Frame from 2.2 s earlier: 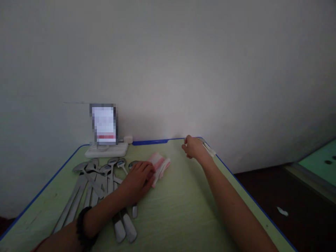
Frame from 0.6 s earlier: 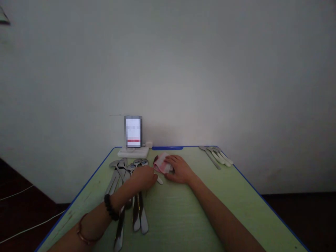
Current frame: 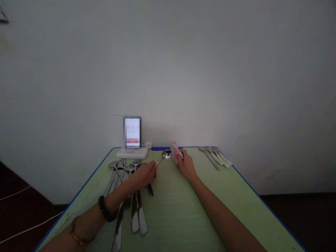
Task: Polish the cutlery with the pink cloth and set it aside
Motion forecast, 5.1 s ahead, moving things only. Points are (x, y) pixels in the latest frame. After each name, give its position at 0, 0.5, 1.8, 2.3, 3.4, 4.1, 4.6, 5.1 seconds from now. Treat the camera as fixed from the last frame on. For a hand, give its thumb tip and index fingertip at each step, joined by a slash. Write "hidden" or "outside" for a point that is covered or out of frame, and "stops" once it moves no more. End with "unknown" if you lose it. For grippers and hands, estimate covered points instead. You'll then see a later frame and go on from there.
pink and white cloth: (176, 153) (173, 158) (177, 156) (172, 159) stops
metal spoon: (159, 162) (162, 162) (164, 164) (164, 167) stops
left hand: (157, 165)/(156, 174) (160, 165)/(162, 169) (163, 168)/(164, 172) (164, 171)/(164, 174) (165, 173)/(165, 176) stops
right hand: (178, 154)/(177, 152) (176, 156)/(175, 154) (179, 149)/(172, 146) (170, 157)/(168, 154) (175, 154)/(173, 154) stops

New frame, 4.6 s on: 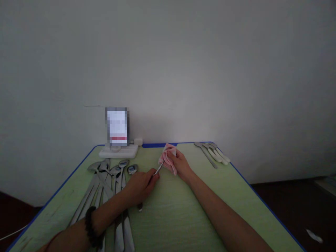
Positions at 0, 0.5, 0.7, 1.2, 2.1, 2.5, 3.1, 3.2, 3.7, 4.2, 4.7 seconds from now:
left hand: (158, 175)/(156, 179) (158, 175)/(156, 179) (157, 175)/(155, 180) (157, 175)/(155, 180) (159, 177)/(153, 186) stops

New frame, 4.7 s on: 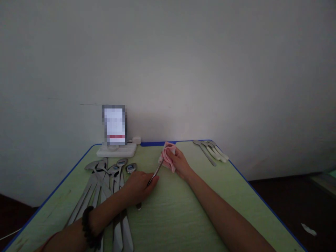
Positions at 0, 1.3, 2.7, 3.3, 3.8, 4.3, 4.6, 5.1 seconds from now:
metal spoon: (158, 169) (158, 169) (159, 167) (161, 163) (160, 164) (163, 162) (162, 163) (162, 165)
left hand: (157, 176)/(151, 185) (157, 176)/(151, 185) (157, 175)/(150, 188) (156, 169)/(151, 182) (157, 171)/(152, 184) (158, 172)/(154, 183) (158, 174)/(155, 182) (157, 176)/(154, 186)
right hand: (167, 149)/(166, 146) (167, 151)/(165, 148) (167, 154)/(166, 146) (173, 144)/(168, 147) (168, 147)/(164, 149) (178, 142)/(168, 146) (170, 145)/(165, 149) (173, 144)/(166, 148)

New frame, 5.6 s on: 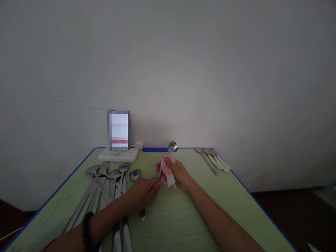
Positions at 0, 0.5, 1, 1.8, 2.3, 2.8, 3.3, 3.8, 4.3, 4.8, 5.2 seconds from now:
pink and white cloth: (167, 172) (172, 165) (168, 172) (168, 172) (168, 172) (171, 166) (170, 164) (169, 168) (170, 166) stops
left hand: (160, 183)/(157, 193) (161, 187)/(154, 200) (161, 185)/(157, 196) (158, 180)/(158, 187) (160, 186)/(156, 198) (157, 187)/(157, 194) (158, 195)/(151, 200) (158, 192)/(154, 195) (157, 193)/(154, 196) stops
right hand: (167, 156)/(160, 163) (174, 151)/(168, 153) (165, 159)/(161, 162) (163, 162)/(159, 163) (166, 158)/(161, 162) (172, 153)/(169, 154) (174, 151)/(170, 153) (170, 153)/(166, 158) (172, 152)/(167, 159) stops

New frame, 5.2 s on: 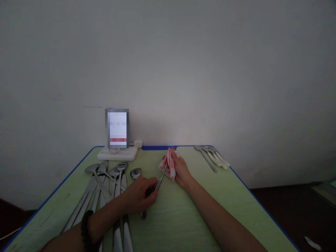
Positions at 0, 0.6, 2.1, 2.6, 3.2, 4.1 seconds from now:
left hand: (156, 192)/(151, 194) (155, 186)/(151, 190) (156, 188)/(150, 191) (158, 185)/(153, 191) (158, 187)/(152, 193) (157, 189)/(152, 193)

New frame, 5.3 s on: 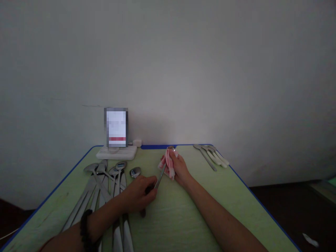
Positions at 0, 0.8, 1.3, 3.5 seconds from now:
metal spoon: (162, 172) (162, 171) (160, 165) (163, 167)
left hand: (156, 190)/(151, 193) (156, 187)/(150, 191) (151, 172)/(149, 186) (156, 180)/(151, 189)

